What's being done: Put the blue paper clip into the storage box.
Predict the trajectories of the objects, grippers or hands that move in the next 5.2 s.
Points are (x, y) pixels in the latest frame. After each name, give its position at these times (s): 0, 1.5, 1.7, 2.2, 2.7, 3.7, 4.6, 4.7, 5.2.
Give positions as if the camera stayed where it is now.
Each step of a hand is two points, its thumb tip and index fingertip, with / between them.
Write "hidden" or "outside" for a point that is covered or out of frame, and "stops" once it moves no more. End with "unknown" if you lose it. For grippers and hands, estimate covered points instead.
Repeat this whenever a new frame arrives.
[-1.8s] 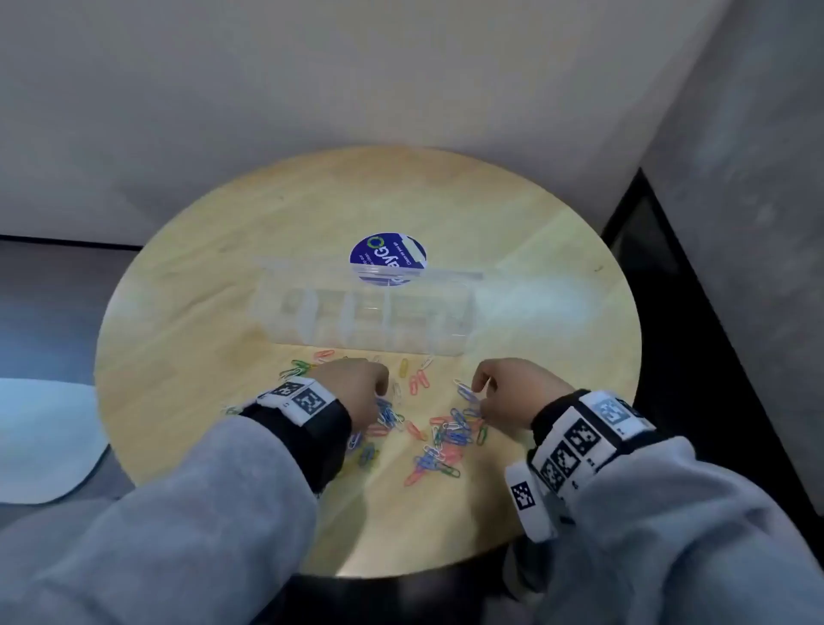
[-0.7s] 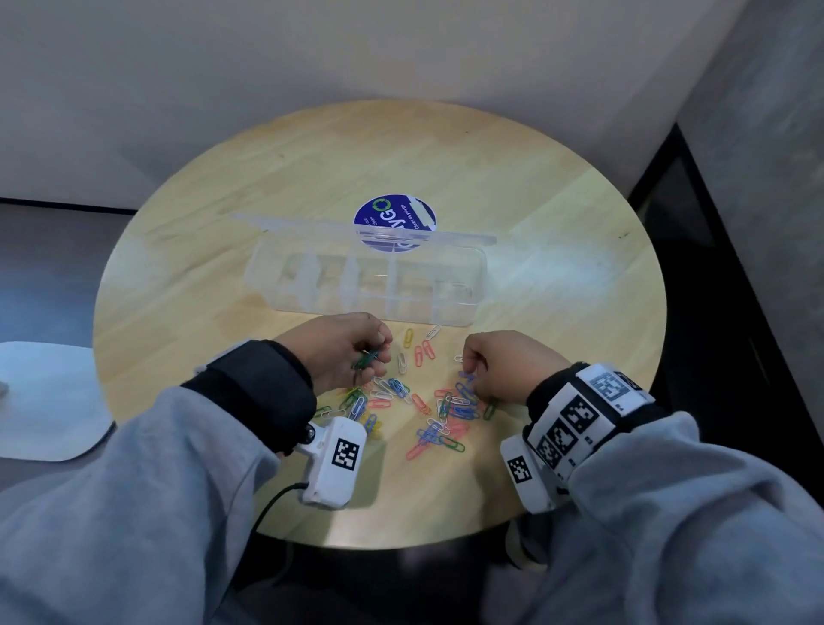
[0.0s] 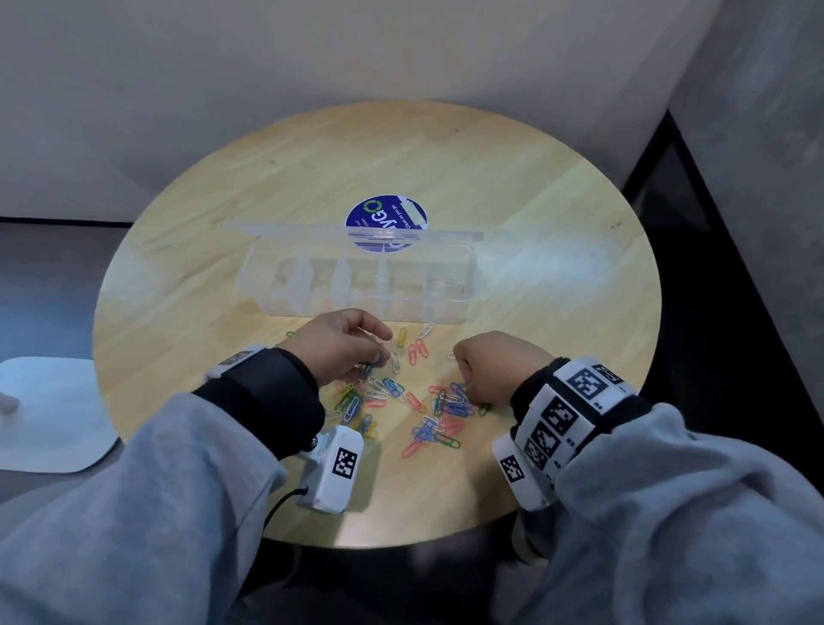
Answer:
bunch of blue paper clips: hidden hidden hidden (480, 371) hidden hidden (504, 363) (501, 361) (529, 342)
bunch of blue paper clips: hidden hidden (358, 359) hidden hidden hidden (386, 369) (385, 363) hidden
left hand: (375, 357)/(389, 341) (381, 358)/(380, 352) (366, 349)/(394, 346) (418, 417)/(437, 414) (423, 427)/(425, 421) (418, 412)/(408, 412) (405, 366)/(394, 352) (403, 355)/(400, 341) (480, 378)/(468, 375)
right hand: (475, 378)/(475, 375) (466, 388)/(460, 389) (467, 389)/(462, 396) (489, 379)/(481, 374) (477, 413)/(477, 407) (468, 414)/(469, 411) (483, 358)/(505, 350) (482, 357)/(503, 345) (512, 326)/(504, 331)

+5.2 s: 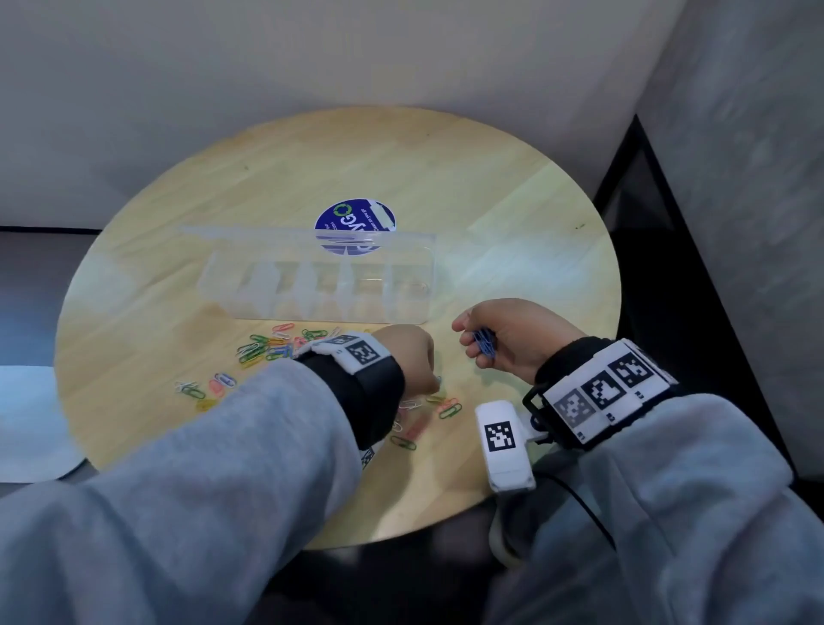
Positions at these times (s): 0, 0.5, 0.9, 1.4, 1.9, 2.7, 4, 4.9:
bunch of blue paper clips: (484, 341) (458, 295) (432, 279) (408, 289) stops
left hand: (438, 378)/(427, 375) (414, 367)/(407, 367) (403, 270)/(390, 272) (394, 261)/(405, 244) (349, 349)/(348, 352) (369, 369)/(365, 366) (311, 365)/(317, 366) (337, 400)/(336, 394)
right hand: (466, 325)/(457, 330) (464, 310)/(434, 281) (438, 295)/(422, 264) (433, 286)/(414, 264) (425, 348)/(417, 345) (425, 371)/(423, 374) (424, 409)/(415, 407) (419, 407)/(399, 409)

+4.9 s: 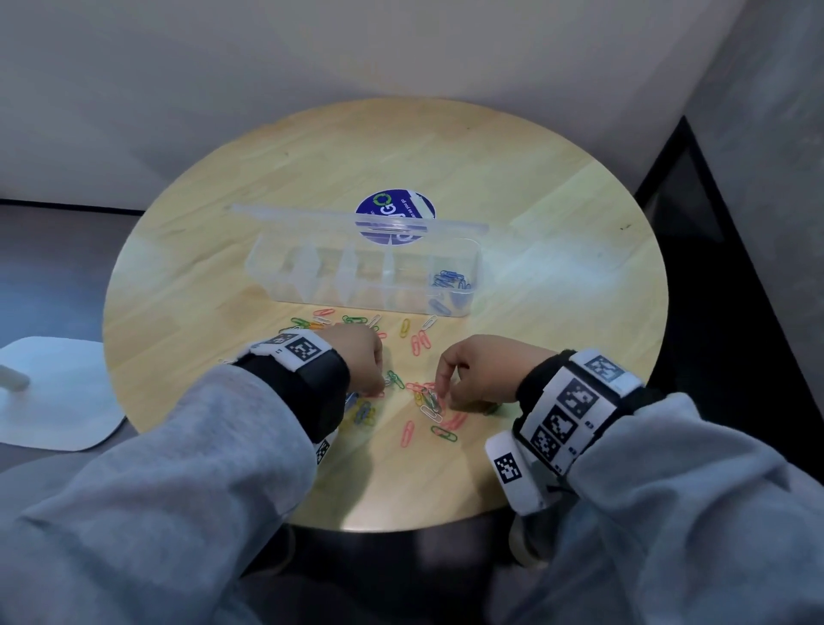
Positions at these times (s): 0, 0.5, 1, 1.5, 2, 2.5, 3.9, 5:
left hand: (378, 387)/(378, 381) (373, 376)/(369, 373) (380, 353)/(373, 337) (371, 344)/(389, 345) (363, 326)/(374, 332) (393, 302)/(381, 324) (437, 337)/(434, 333) (396, 259)/(400, 235)
right hand: (462, 399)/(443, 399) (440, 371)/(442, 370) (444, 368)/(441, 368) (458, 360)/(460, 357) (426, 393)/(429, 385) (422, 413)/(434, 404) (490, 330)/(476, 333) (426, 269)/(419, 240)

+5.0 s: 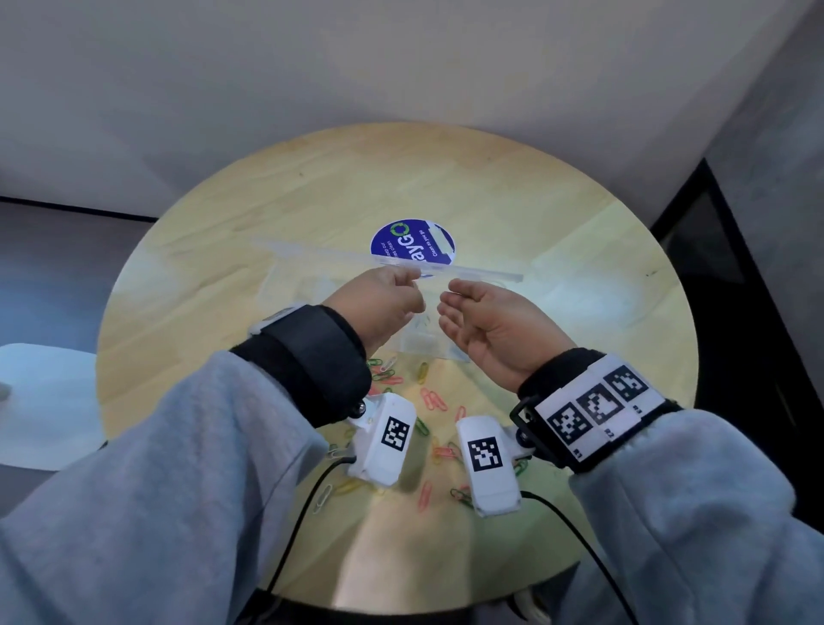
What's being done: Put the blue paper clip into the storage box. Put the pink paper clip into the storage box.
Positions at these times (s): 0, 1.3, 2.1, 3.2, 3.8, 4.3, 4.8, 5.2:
left hand: (421, 304)/(423, 275) (437, 403)/(432, 391) (428, 410)/(437, 406) (456, 455)/(456, 440) (450, 456)/(446, 450) (425, 415)/(427, 411) (398, 423)/(431, 427) (432, 483)/(410, 473)
right hand: (452, 317)/(444, 283) (485, 426)/(476, 427) (535, 450)/(523, 454) (536, 439)/(513, 455) (500, 463)/(487, 443) (489, 479)/(467, 460) (494, 475)/(493, 478) (506, 451)/(511, 450)

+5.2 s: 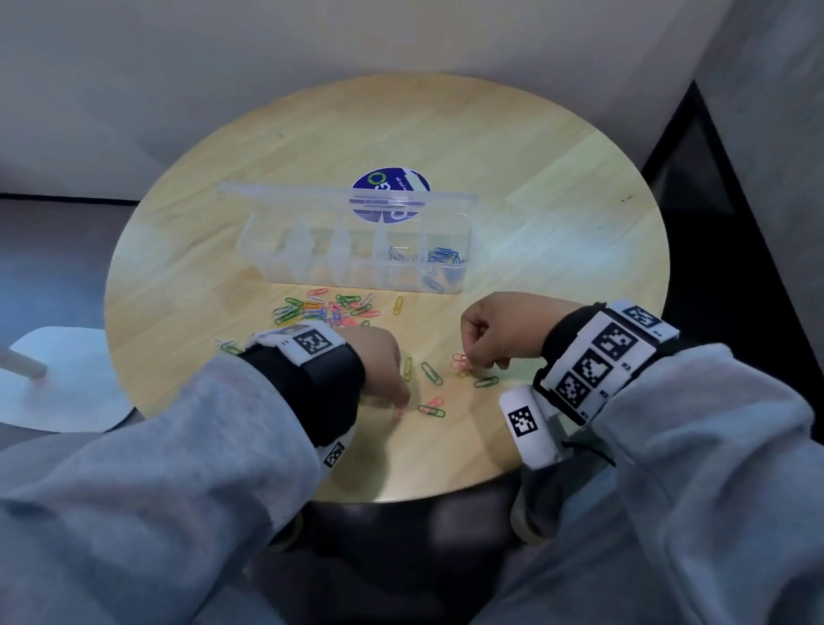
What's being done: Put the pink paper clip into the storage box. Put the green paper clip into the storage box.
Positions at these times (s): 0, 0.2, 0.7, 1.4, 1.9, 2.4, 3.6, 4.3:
bunch of pink paper clips: hidden hidden (370, 365) (366, 330) (363, 305) (338, 244) (362, 254) (362, 254)
bunch of pink paper clips: (461, 361) (461, 335) (487, 366) (475, 334) (466, 312) (397, 245) (362, 254) (362, 254)
left hand: (404, 395)/(386, 391) (405, 406)/(392, 395) (391, 352)/(397, 345) (437, 399)/(426, 386) (381, 286)/(378, 284) (318, 231)/(337, 212) (373, 343)/(401, 332) (383, 340)/(392, 335)
right hand: (470, 362)/(472, 358) (475, 339)/(456, 346) (450, 354)/(460, 353) (459, 316)/(488, 329) (458, 294)/(439, 295) (389, 246)/(367, 221) (491, 370)/(482, 359) (477, 369)/(470, 366)

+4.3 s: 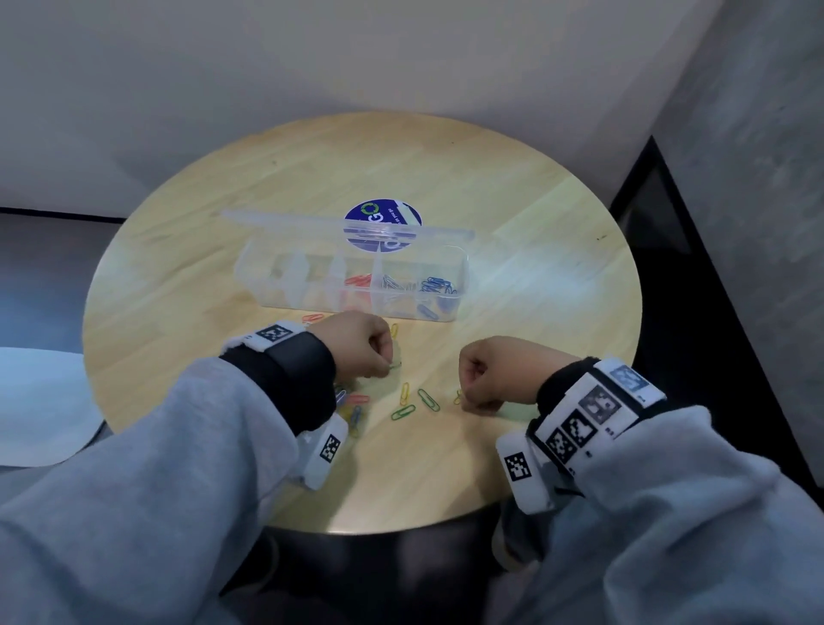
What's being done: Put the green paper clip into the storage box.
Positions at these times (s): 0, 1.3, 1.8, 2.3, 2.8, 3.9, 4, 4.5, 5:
bunch of green paper clips: hidden (435, 381) (458, 356) (473, 363) (347, 354) hidden hidden (337, 369) hidden
bunch of green paper clips: (393, 365) hidden hidden (339, 330) (179, 326) hidden hidden hidden hidden
left hand: (382, 367)/(391, 361) (399, 394)/(394, 390) (402, 408)/(405, 407) (329, 350)/(317, 340) (192, 319)/(179, 297) (238, 342)/(229, 340) (234, 326)/(225, 323) (207, 327)/(193, 327) (228, 392)/(236, 388)
right hand: (474, 396)/(468, 392) (446, 384)/(450, 389) (458, 355)/(468, 355) (460, 352)/(440, 363) (320, 348)/(322, 352) (310, 369)/(313, 370) (316, 371)/(316, 371) (318, 361)/(310, 366) (300, 385)/(299, 387)

